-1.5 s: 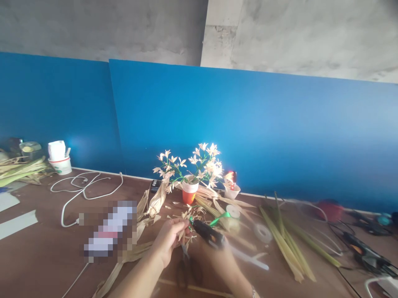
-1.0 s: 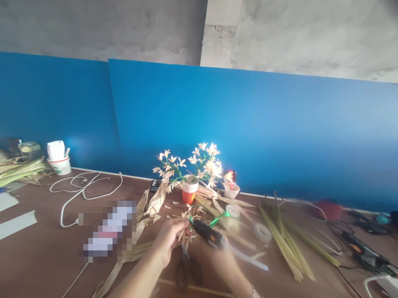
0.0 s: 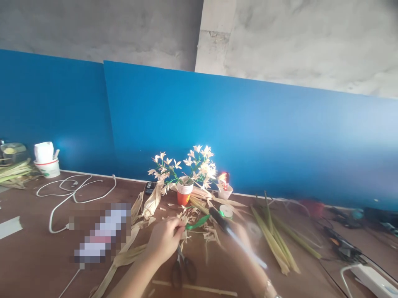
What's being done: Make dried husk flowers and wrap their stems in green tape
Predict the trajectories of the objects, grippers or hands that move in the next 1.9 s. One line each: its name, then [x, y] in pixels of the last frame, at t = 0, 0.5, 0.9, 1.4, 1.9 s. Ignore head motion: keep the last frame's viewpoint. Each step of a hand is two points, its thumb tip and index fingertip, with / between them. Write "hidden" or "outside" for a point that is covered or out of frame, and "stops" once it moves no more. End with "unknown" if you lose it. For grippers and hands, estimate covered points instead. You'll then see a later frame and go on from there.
black hot glue gun: [220, 221] [255, 228] [254, 236] [259, 242] [259, 242]
right hand: [215, 228]/[215, 231] [260, 241]/[253, 231] [254, 239]/[248, 231] [199, 234]/[192, 234] [195, 240]/[195, 244]

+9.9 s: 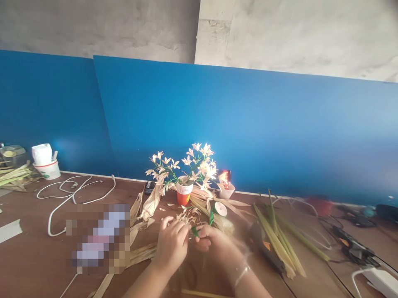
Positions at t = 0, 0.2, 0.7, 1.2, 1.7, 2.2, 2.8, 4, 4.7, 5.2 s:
dried husk flower sprig: [190, 232] [186, 229] [184, 230] [186, 230] [187, 231] [188, 231] [179, 231] [173, 233] [175, 237] [176, 237]
green tape strip: [196, 232] [192, 230] [192, 230] [195, 232] [196, 235] [200, 238] [202, 227] [191, 210] stops
black-handled scissors: [187, 272] [187, 272] [187, 272] [187, 272] [187, 272] [187, 272] [179, 257] hidden hidden [180, 231]
left hand: [185, 228]/[191, 233] [180, 223]/[187, 224] [180, 222]/[184, 223] [184, 225]/[187, 226] [185, 227]/[188, 229] [186, 232]/[192, 232] [180, 220]/[180, 226] [171, 214]/[172, 209] [177, 218]/[174, 221] [178, 218]/[175, 219]
right hand: [197, 234]/[202, 241] [195, 235]/[196, 241] [190, 221]/[186, 217] [188, 221]/[188, 226] [191, 225]/[192, 230] [191, 225]/[194, 231] [187, 262]/[187, 263] [197, 247]/[195, 240] unknown

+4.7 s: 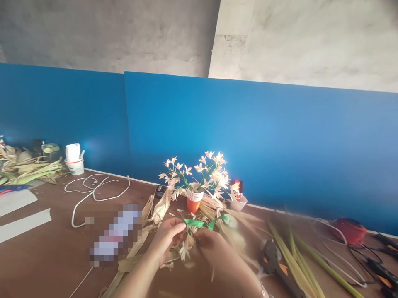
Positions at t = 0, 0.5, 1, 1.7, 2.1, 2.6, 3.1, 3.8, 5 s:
green tape strip: [201, 224] [203, 221] [202, 221] [203, 219] [202, 219] [203, 218] [204, 223] [207, 222] [207, 234]

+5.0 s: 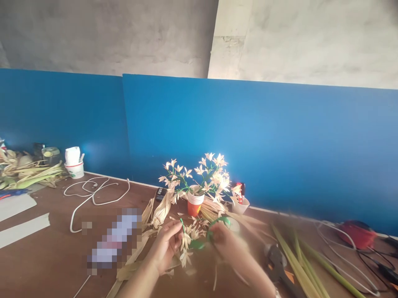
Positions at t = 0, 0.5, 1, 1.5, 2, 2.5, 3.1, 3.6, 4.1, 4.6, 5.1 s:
dried husk flower sprig: [185, 246] [182, 243] [189, 245] [186, 247] [198, 243] [198, 227] [200, 229] [200, 231] [198, 229] stops
left hand: [184, 224]/[181, 225] [183, 226]/[184, 221] [188, 229]/[185, 231] [193, 232]/[190, 235] [197, 249]/[207, 251] [200, 241]/[199, 242] [203, 251]/[206, 252] [201, 244]/[197, 256] [196, 240]/[197, 248] [195, 236]/[196, 242] [198, 238]/[200, 240]
right hand: [206, 246]/[207, 237] [196, 265]/[193, 255] [200, 249]/[194, 248] [205, 241]/[203, 246] [211, 256]/[206, 259] [207, 233]/[206, 231] [199, 243]/[203, 247] [197, 243]/[200, 249] [196, 239]/[196, 246] [210, 221]/[203, 242] [199, 231]/[199, 246]

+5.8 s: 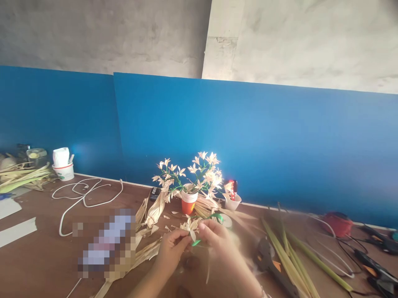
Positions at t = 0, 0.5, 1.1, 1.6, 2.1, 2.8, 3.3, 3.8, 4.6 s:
dried husk flower sprig: [192, 228] [193, 233] [196, 237] [198, 248] [196, 246] [202, 262] [188, 229] [178, 205] [187, 223]
left hand: [193, 236]/[194, 241] [194, 239]/[195, 245] [194, 243]/[195, 251] [194, 250]/[197, 257] [194, 245]/[194, 257] [195, 259]/[200, 265] [188, 229]/[186, 234] [179, 215]/[176, 220] [182, 228]/[180, 229]
right hand: [198, 225]/[198, 235] [201, 221]/[199, 233] [205, 221]/[200, 228] [203, 234]/[203, 241] [202, 231]/[200, 240] [201, 246]/[201, 252] [204, 220]/[203, 231] [186, 250]/[186, 254] [206, 224]/[202, 231]

